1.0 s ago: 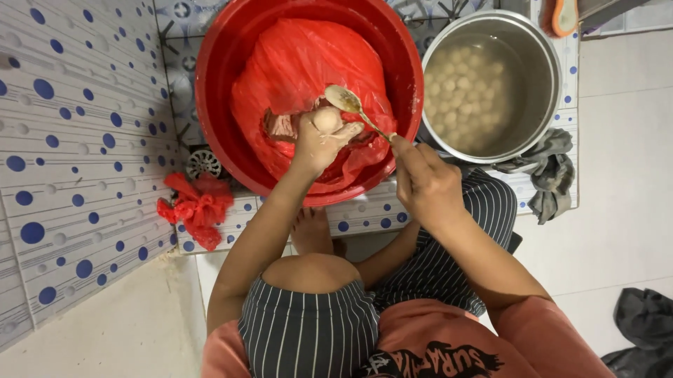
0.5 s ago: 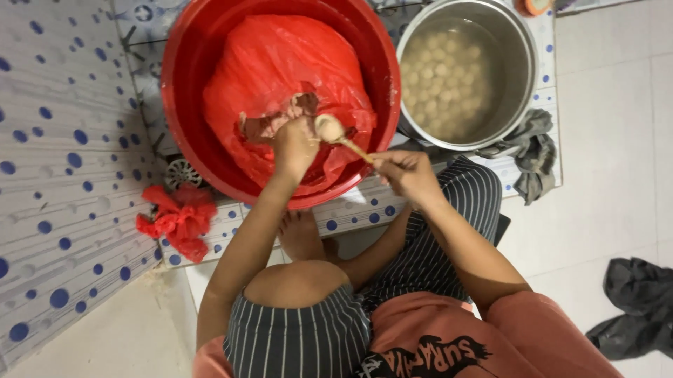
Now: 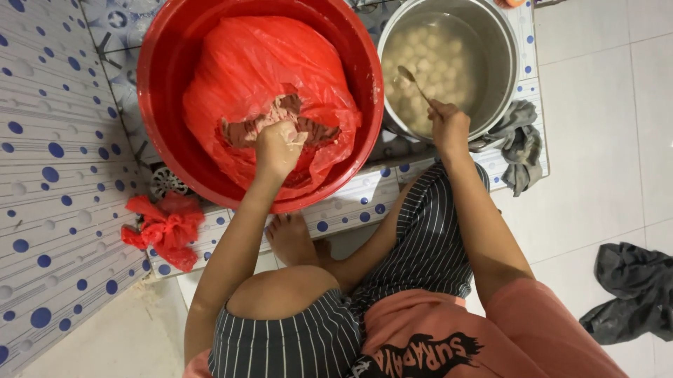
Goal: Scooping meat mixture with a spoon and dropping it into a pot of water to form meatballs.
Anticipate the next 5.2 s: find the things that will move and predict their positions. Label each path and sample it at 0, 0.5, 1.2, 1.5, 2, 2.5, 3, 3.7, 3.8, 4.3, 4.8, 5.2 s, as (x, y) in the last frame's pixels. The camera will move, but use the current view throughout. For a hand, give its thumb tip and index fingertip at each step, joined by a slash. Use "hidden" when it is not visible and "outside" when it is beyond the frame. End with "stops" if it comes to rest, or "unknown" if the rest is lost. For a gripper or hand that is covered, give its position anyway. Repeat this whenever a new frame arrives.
gold metal spoon: (417, 87) (328, 153) (296, 181) (309, 155) (303, 166) (402, 113) (431, 93) (429, 93) (428, 93) (428, 94) (428, 94) (389, 104)
pale raw meatball: hidden (284, 154) (266, 162) (269, 151) (279, 156) (267, 150) (281, 148) (281, 147) (283, 151) (279, 151) stops
left hand: (304, 136)/(294, 141) (277, 107)/(275, 136) (247, 117)/(252, 134) (236, 117)/(273, 122) (264, 134)/(277, 144) (288, 135)/(279, 138) (315, 153)/(298, 152) (314, 150)/(296, 155) (295, 144)/(295, 152) (304, 152)/(289, 163) (308, 153)/(300, 149) (284, 136)/(297, 165)
right hand: (431, 108)/(431, 100) (352, 176)/(345, 179) (325, 207)/(314, 198) (348, 184)/(334, 175) (340, 179)/(326, 170) (417, 139)/(414, 131) (438, 126)/(438, 117) (438, 126)/(438, 116) (437, 125)/(437, 116) (437, 126)/(436, 117) (437, 126)/(436, 117) (407, 139)/(405, 129)

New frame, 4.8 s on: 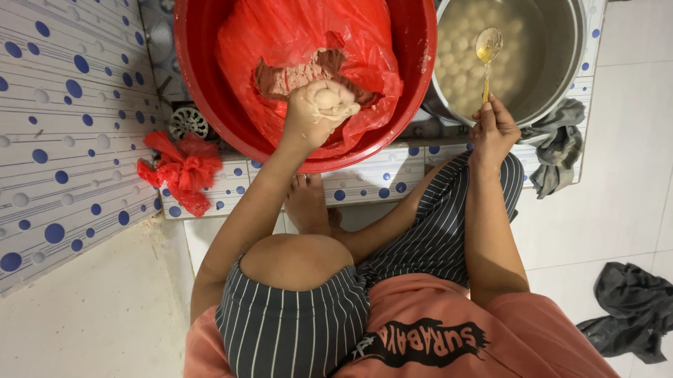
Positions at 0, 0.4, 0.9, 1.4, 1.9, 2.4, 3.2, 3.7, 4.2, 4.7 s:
gold metal spoon: (488, 65) (454, 64) (359, 90) (354, 123) (536, 76) (539, 77) (507, 87) (511, 88) (515, 91) (510, 85)
pale raw meatball: (327, 99) (327, 98) (322, 95) (337, 109) (522, 65) hidden hidden hidden hidden hidden
left hand: (355, 105)/(347, 98) (338, 78)/(343, 114) (353, 105)/(343, 101) (335, 116)/(332, 111) (327, 107)/(316, 109) (321, 107)/(311, 112) (299, 90)/(296, 89) (282, 84)/(279, 90) (270, 82)/(263, 79) (312, 117)/(322, 78)
right hand: (489, 103)/(490, 93) (465, 107)/(464, 95) (404, 134)/(390, 121) (390, 148)/(382, 138) (551, 96)/(547, 89) (555, 99)/(556, 89) (517, 123)/(513, 116) (519, 125)/(516, 117) (519, 129)/(517, 120) (515, 124)/(513, 117)

